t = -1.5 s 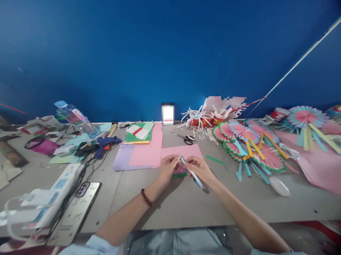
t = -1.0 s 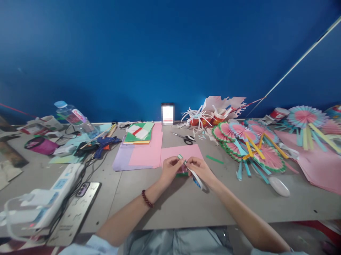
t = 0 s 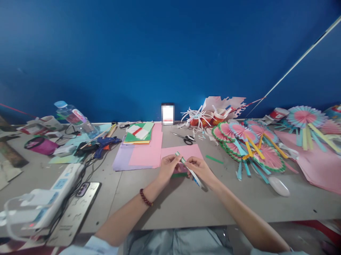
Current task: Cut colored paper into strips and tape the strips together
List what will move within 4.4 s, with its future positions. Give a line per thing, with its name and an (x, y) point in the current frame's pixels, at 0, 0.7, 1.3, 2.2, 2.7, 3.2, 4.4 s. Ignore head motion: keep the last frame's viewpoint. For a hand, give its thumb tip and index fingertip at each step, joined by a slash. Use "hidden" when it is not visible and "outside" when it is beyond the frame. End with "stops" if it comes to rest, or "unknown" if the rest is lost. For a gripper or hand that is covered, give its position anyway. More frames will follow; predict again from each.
white double-sided tape roll: (196, 178) (191, 174) hidden hidden hidden hidden (194, 165)
left hand: (183, 155)/(180, 165) (185, 156)/(181, 163) (186, 161)/(185, 163) (185, 161)/(184, 161) (186, 162)/(186, 163) (190, 164)/(189, 165) (187, 161)/(188, 158)
right hand: (184, 163)/(187, 166) (185, 166)/(186, 159) (188, 167)/(187, 156) (187, 163)/(187, 164) (190, 164)/(190, 166) (191, 162)/(194, 165) (195, 157)/(201, 163)

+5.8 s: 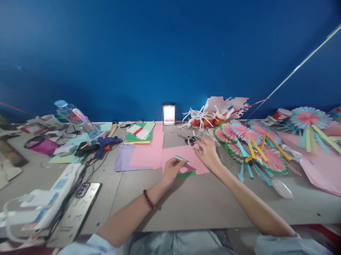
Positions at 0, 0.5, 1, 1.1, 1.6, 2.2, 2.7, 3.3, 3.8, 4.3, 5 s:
white double-sided tape roll: (198, 145) (199, 139) (200, 134) stops
short green paper strip: (182, 159) (182, 160) (182, 159) (181, 159) (185, 155) (186, 158) (186, 158) (188, 163) (188, 163) (188, 164) (188, 159)
right hand: (195, 148)/(194, 143) (201, 147)/(197, 148) (192, 151)/(190, 152) (187, 160)/(187, 160) (189, 160)/(191, 163) (190, 162)/(194, 165) (192, 159)/(195, 164) (189, 163)/(185, 163) (189, 162)/(185, 163) (190, 162)/(186, 163) (195, 156)/(194, 158)

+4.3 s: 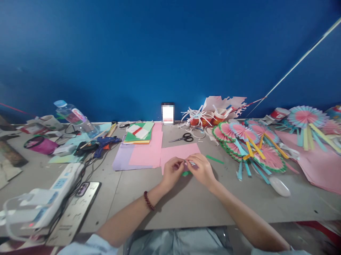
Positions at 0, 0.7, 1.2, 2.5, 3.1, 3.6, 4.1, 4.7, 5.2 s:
short green paper strip: (187, 163) (186, 158) (184, 154) (185, 155) (185, 159) (189, 154) (190, 157) (197, 157) (198, 170)
white tape backing strip: hidden (191, 155) (203, 144) stops
left hand: (185, 162)/(187, 164) (184, 159)/(183, 162) (178, 154)/(178, 158) (181, 155)/(180, 159) (184, 159)/(185, 161) (186, 160)/(185, 161) (185, 162)/(185, 164) (189, 161)/(188, 158) (196, 169)/(197, 169)
right hand: (188, 161)/(185, 162) (193, 154)/(193, 156) (208, 143)/(209, 145) (193, 156)/(190, 153) (188, 160)/(186, 160) (189, 156)/(191, 155) (193, 153)/(192, 154) (202, 156)/(202, 157) (206, 169)/(203, 169)

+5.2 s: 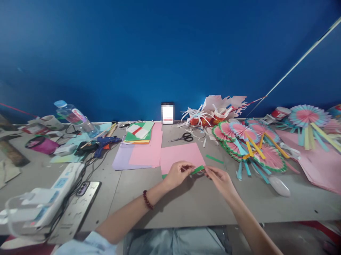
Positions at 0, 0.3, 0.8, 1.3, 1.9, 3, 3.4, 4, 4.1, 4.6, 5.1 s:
right hand: (205, 169)/(202, 169) (213, 171)/(207, 167) (208, 185)/(200, 175) (203, 189)/(195, 175) (212, 188)/(206, 181) (211, 186)/(205, 177) stops

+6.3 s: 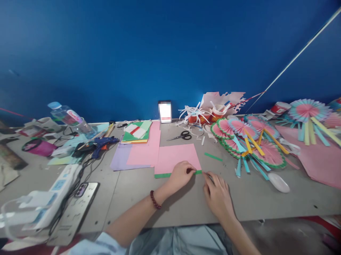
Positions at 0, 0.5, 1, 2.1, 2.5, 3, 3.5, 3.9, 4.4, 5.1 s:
left hand: (194, 171)/(198, 172) (194, 170)/(197, 172) (193, 170)/(197, 172) (192, 171)/(195, 165) (191, 172)/(194, 163) (191, 171)/(195, 162) (185, 165)/(187, 160) (187, 180)/(191, 173) (184, 183)/(188, 176) (185, 187)/(187, 174)
right hand: (208, 184)/(201, 174) (207, 184)/(199, 173) (206, 183)/(200, 172) (206, 184)/(196, 172) (206, 184)/(196, 173) (205, 184)/(195, 173) (205, 184)/(196, 173) (205, 184)/(196, 174) (205, 184)/(196, 173) (201, 187)/(196, 176)

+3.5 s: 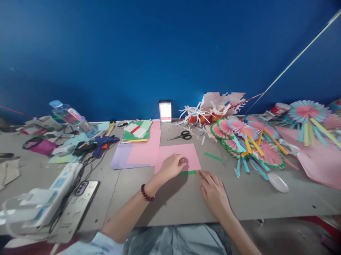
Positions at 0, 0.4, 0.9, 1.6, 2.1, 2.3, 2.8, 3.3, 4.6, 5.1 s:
short green paper strip: (193, 172) (194, 172) (194, 173) (194, 174) (199, 187) (199, 188) (199, 186) (195, 167) (199, 165) (199, 165)
pink paper sheet with green edge: (176, 153) (176, 153) (176, 159) (177, 160) (184, 170) (184, 171) (184, 169) (181, 154) stops
pale green wide paper strip: (144, 128) (144, 128) (144, 128) (144, 128) (144, 128) (144, 128) (144, 128) (144, 128) (147, 121) (149, 115)
left hand: (185, 164)/(187, 160) (187, 179)/(191, 172) (184, 182)/(188, 176) (185, 186)/(187, 173) (182, 208)/(179, 185) (178, 204)/(178, 184) (166, 204)/(165, 185) (169, 183)/(163, 169) (146, 128)/(146, 128) (146, 122)/(147, 122)
right hand: (205, 184)/(196, 173) (205, 184)/(196, 173) (205, 183)/(196, 173) (201, 186)/(196, 176) (209, 203)/(205, 188) (208, 204)/(206, 185) (207, 202)/(205, 183) (201, 178)/(198, 164) unknown

